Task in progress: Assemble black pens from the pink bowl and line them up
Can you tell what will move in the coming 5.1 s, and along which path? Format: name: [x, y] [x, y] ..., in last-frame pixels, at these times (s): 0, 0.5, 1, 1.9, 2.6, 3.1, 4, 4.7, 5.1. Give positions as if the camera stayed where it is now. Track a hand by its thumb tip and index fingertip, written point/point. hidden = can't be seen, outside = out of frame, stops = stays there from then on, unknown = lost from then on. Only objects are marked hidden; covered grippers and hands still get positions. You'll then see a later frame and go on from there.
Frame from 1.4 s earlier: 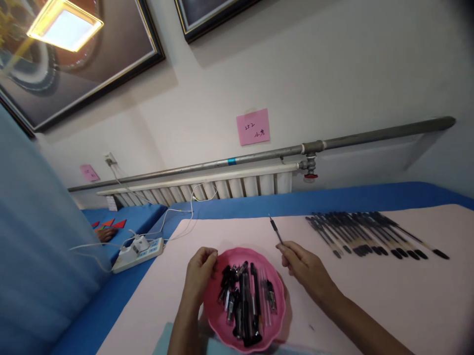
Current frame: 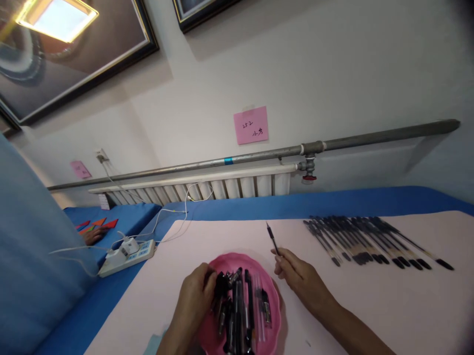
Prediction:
black pen with clear barrel: [276, 248] [273, 249] [272, 250] [255, 261] [250, 271] [248, 272] [243, 280] [240, 280] [238, 283]
left hand: [215, 273]/[218, 281] [228, 271]/[234, 276] [226, 273]/[231, 279] [223, 262]/[219, 259] [226, 268]/[221, 264] [224, 270]/[220, 267] [222, 260]/[221, 269] [224, 262]/[225, 272] [218, 261]/[220, 268]
right hand: [277, 255]/[273, 262] [273, 257]/[272, 266] [273, 258]/[269, 262] [266, 268]/[255, 259] [265, 274]/[254, 266] [264, 277]/[254, 270] [255, 291]/[243, 286] [247, 289]/[249, 303] [244, 291]/[247, 308]

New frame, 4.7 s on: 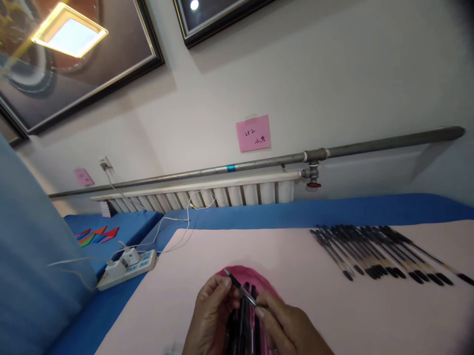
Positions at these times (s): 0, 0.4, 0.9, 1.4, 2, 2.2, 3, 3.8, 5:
black pen with clear barrel: [247, 296] [245, 300] [245, 302] [246, 301] [246, 305] [247, 304] [246, 307] [262, 278] [256, 286]
black pen cap: hidden hidden hidden hidden hidden hidden hidden [234, 281] [238, 269]
left hand: [230, 275]/[231, 286] [223, 275]/[225, 283] [225, 276]/[227, 277] [223, 274]/[229, 269] [225, 275]/[227, 277] [225, 278]/[226, 277] [228, 280]/[227, 282] [237, 287]/[237, 277] [238, 283]/[238, 273]
right hand: [255, 307]/[258, 323] [253, 310]/[256, 329] [253, 309]/[258, 335] [254, 302]/[261, 332] [252, 303]/[259, 332] [255, 301]/[256, 328] [251, 321]/[257, 337] [265, 286]/[270, 302] [272, 289]/[276, 302]

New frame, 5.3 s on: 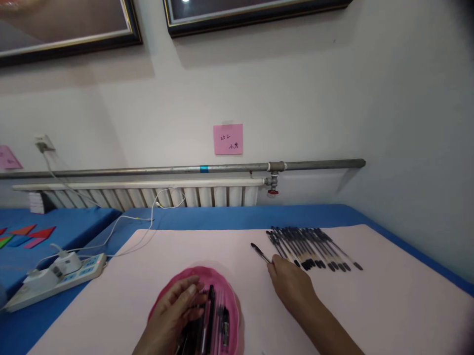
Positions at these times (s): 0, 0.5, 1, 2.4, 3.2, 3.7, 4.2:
black pen with clear barrel: [216, 329] [216, 329] [216, 329] [217, 287] [213, 294] [206, 303] [199, 313]
black pen cap: [256, 248] [260, 243] [263, 238] stops
left hand: [196, 282]/[198, 277] [190, 287]/[189, 279] [195, 298]/[196, 306] [212, 308]/[215, 319] [180, 280]/[177, 287] [169, 273]/[166, 271] [185, 279]/[184, 281]
right hand: [271, 263]/[271, 272] [278, 266]/[272, 266] [253, 276]/[253, 287] [216, 298]/[216, 306] [213, 305]/[217, 318] unknown

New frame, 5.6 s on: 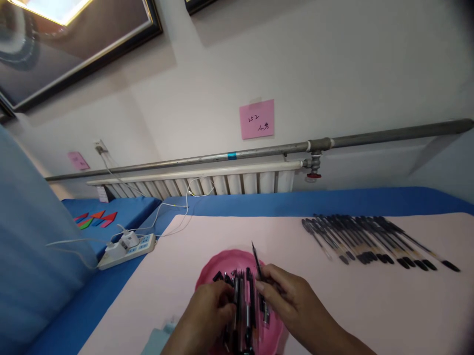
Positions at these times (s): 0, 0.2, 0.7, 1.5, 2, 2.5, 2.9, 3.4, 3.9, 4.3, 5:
black pen with clear barrel: [261, 275] [258, 275] [252, 285] [241, 300] [244, 296] [248, 298] [269, 266] [267, 267] [268, 267] [268, 271] [268, 271]
black rubber pen grip: hidden [229, 287] [219, 265] [226, 272] [232, 276] [239, 278] [262, 247] stops
left hand: [232, 309]/[241, 301] [232, 286]/[237, 280] [219, 262]/[218, 257] [227, 267]/[224, 261] [234, 273]/[232, 270] [244, 282]/[243, 280] [216, 264]/[216, 266] [215, 276]/[220, 276] [221, 288]/[227, 293] [221, 292]/[229, 294] [224, 271]/[230, 274]

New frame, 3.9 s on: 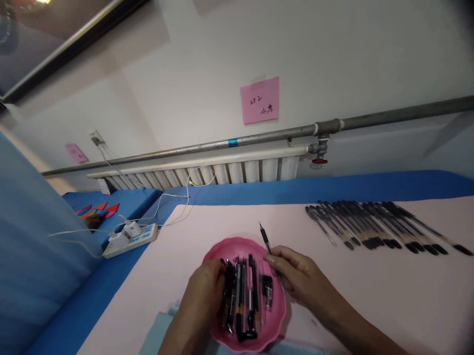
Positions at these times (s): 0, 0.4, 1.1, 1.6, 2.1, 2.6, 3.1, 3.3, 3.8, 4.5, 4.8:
black pen with clear barrel: [272, 254] [272, 258] [272, 259] [270, 260] [267, 256] [251, 282] [250, 280] [250, 279] [250, 281] [250, 281] [251, 278]
black rubber pen grip: [264, 236] [265, 236] [265, 236] [263, 237] [262, 239] [241, 268] [241, 265] [242, 266] [240, 267] [241, 266] [242, 263]
left hand: [223, 275]/[230, 280] [224, 279]/[232, 281] [227, 260]/[232, 262] [233, 258]/[237, 262] [231, 247]/[234, 243] [227, 247]/[226, 244] [233, 252]/[232, 248] [234, 251]/[232, 245] [235, 252]/[231, 243] [234, 248]/[240, 249] [236, 251]/[241, 252]
right hand: [266, 255]/[272, 270] [268, 254]/[271, 270] [266, 254]/[270, 270] [266, 255]/[270, 271] [263, 260]/[265, 276] [249, 286]/[255, 305] [251, 286]/[254, 303] [250, 285]/[255, 303] [249, 285]/[263, 306] [248, 284]/[256, 304] [249, 284]/[256, 303]

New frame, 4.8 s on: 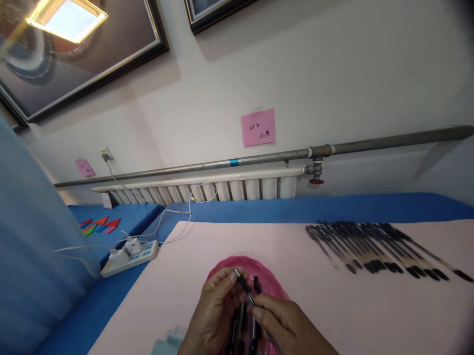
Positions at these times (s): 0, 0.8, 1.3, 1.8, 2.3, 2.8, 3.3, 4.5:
black pen with clear barrel: [253, 300] [253, 303] [253, 303] [257, 311] [256, 300] [214, 277] [217, 279] [233, 279]
black rubber pen grip: [244, 284] [244, 287] [244, 287] [244, 286] [246, 280] [200, 258] [203, 257] [214, 266]
left hand: [238, 271]/[243, 272] [237, 271]/[241, 272] [235, 268]/[241, 272] [238, 271]/[241, 273] [256, 287]/[263, 287] [211, 257]/[212, 264] [214, 258]/[218, 265] [231, 270]/[230, 267]
right hand: [251, 307]/[258, 329] [251, 307]/[259, 332] [252, 306]/[264, 330] [255, 305]/[266, 327] [255, 302]/[253, 310] outside outside [260, 297]/[259, 302]

